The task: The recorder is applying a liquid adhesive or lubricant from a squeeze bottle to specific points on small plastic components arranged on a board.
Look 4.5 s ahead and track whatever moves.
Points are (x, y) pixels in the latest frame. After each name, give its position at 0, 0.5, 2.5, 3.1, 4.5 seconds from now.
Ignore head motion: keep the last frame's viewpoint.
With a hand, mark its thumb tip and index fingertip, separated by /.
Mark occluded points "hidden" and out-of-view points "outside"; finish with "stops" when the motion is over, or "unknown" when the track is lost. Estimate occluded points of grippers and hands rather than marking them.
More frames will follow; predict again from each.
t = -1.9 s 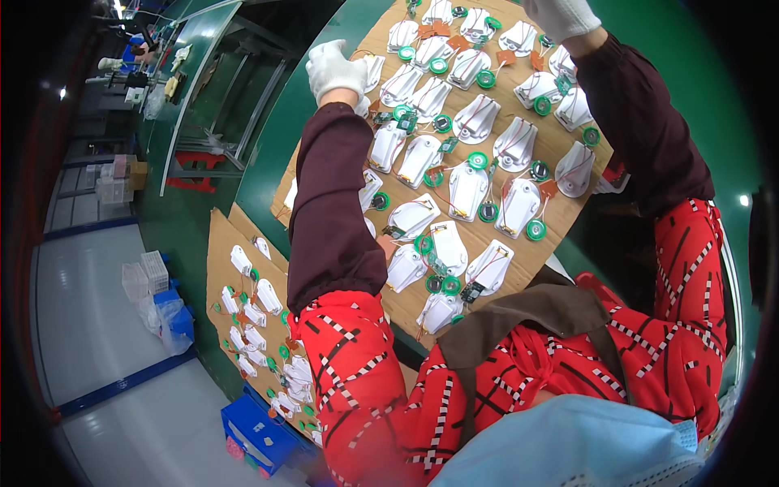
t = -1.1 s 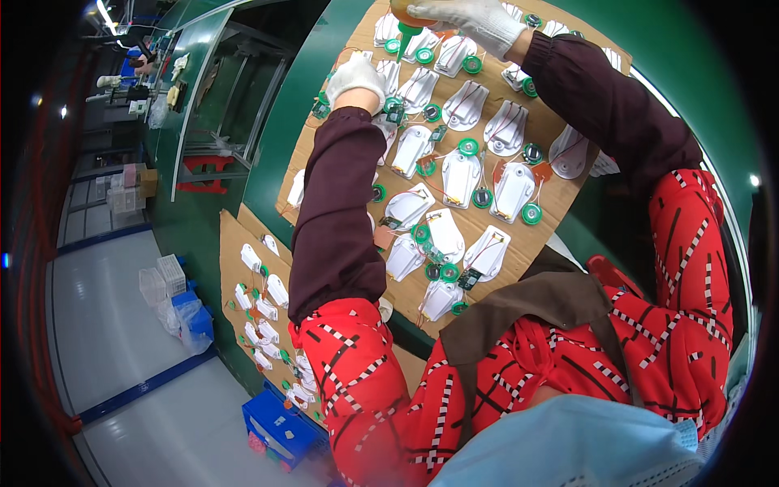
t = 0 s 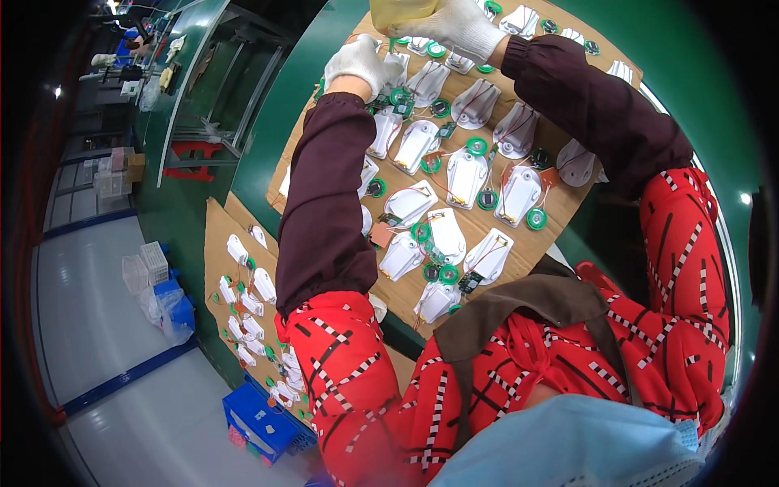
squeeze bottle of amber liquid with green nozzle: (400, 13) (400, 15) (401, 14) (420, 12) (508, 33)
left hand: (402, 64)/(369, 44) (401, 67)/(372, 48) (403, 67)/(375, 46) (400, 73)/(380, 59) (414, 74)/(406, 71)
right hand: (388, 28)/(380, 6) (388, 32)/(377, 7) (393, 27)/(388, 8) (410, 27)/(408, 4) (554, 2)/outside

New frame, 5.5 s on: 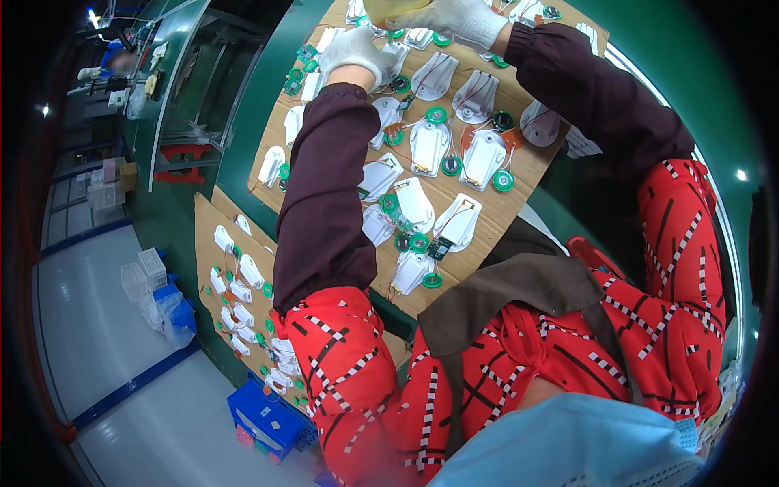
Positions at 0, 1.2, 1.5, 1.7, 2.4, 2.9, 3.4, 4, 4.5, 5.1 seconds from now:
squeeze bottle of amber liquid with green nozzle: (394, 9) outside outside (413, 1) outside (504, 0) (579, 37) (545, 19) (543, 15) (493, 33)
left hand: (400, 53)/(369, 41) (395, 57)/(377, 41) (396, 56)/(377, 42) (395, 56)/(376, 42) (399, 53)/(384, 43) (371, 34)/(355, 28) (417, 72)/(405, 64) (414, 81)/(405, 75) (430, 72)/(414, 69) (427, 50)/(412, 48)
right hand: (390, 26)/outside (405, 20)/outside (409, 21)/(406, 0) (410, 23)/(405, 3) outside outside (601, 22)/outside (549, 10)/outside (530, 22)/outside (471, 59)/(473, 16)

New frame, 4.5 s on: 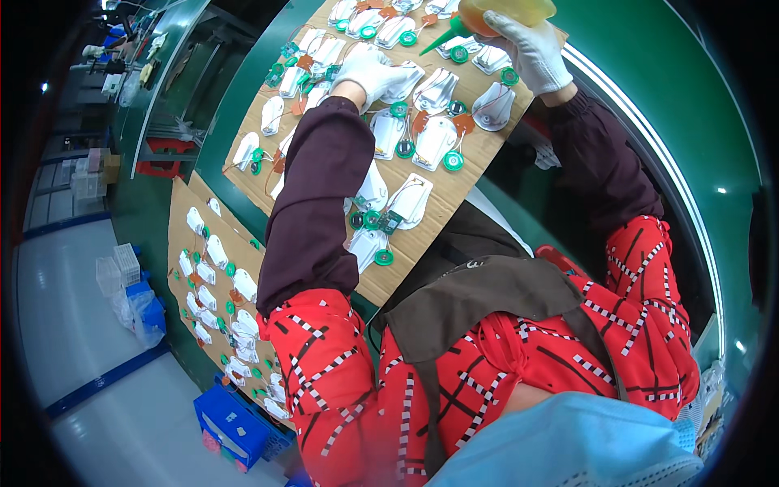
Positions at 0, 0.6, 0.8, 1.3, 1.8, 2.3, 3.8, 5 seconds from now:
squeeze bottle of amber liquid with green nozzle: (502, 11) (453, 29) (455, 30) (449, 34) (448, 38) (456, 36) hidden hidden
left hand: (398, 73)/(384, 71) (396, 52)/(384, 52) (408, 70)/(385, 52) (413, 75)/(390, 74) (412, 75)/(387, 69) (406, 72)/(385, 72) (410, 70)/(383, 68) (406, 71)/(382, 65)
right hand: (488, 17)/outside (431, 53)/(436, 15) (432, 50)/(438, 11) (426, 55)/(430, 15) (427, 58)/(431, 18) (433, 53)/(434, 16) unknown

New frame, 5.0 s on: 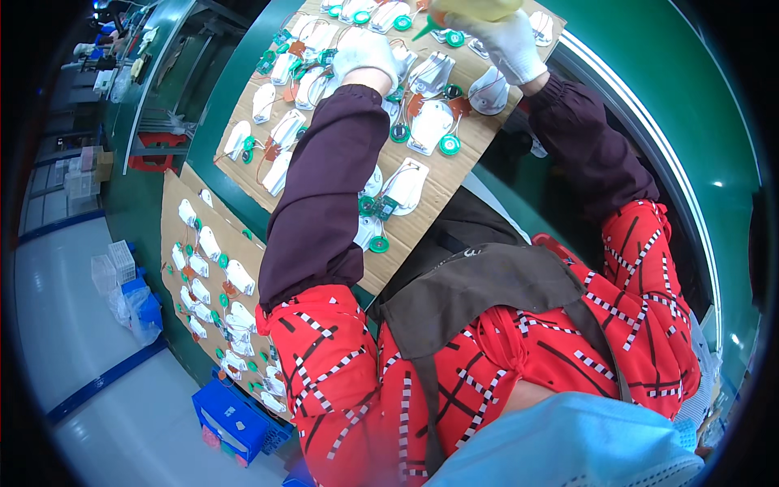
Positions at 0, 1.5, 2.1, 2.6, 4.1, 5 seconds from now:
squeeze bottle of amber liquid with green nozzle: hidden (604, 71) (601, 73) (575, 64) (485, 36) (508, 39)
left hand: (405, 59)/(380, 52) (428, 76)/(408, 66) (414, 72)/(409, 66) (416, 68)/(407, 65) (419, 80)/(407, 69) (415, 77)/(407, 71)

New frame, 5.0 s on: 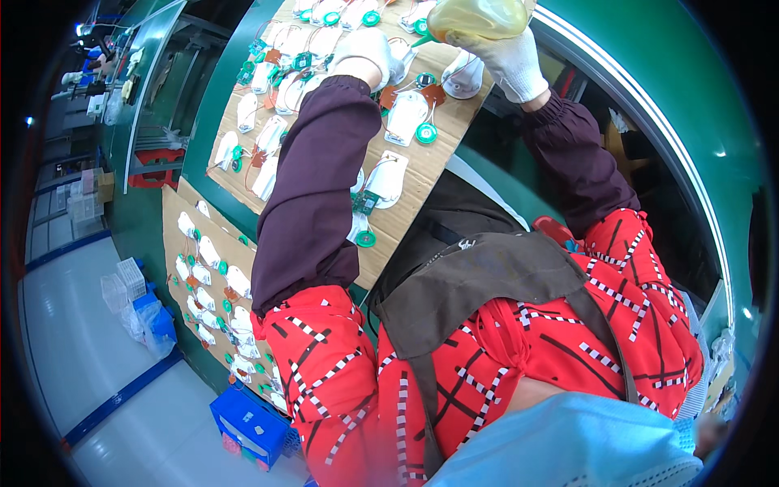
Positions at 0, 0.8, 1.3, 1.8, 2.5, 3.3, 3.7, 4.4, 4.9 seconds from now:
squeeze bottle of amber liquid with green nozzle: (477, 17) (475, 17) (555, 9) (599, 49) (511, 37) (567, 69) (538, 64) (530, 49) (531, 51)
left hand: (389, 70)/(380, 65) (387, 69)/(378, 65) (390, 66)/(375, 55) (397, 43)/(373, 24) (441, 86)/(429, 80) (431, 68)/(420, 71) (448, 71)/(423, 61) (457, 70)/(422, 56) (455, 77)/(422, 52)
right hand: (455, 40)/(460, 16) (453, 39)/(458, 16) outside (602, 52)/(597, 37) (508, 34)/(499, 27) (551, 84)/(559, 57) (513, 75)/(523, 57) (506, 64)/(516, 42) (506, 69)/(526, 24)

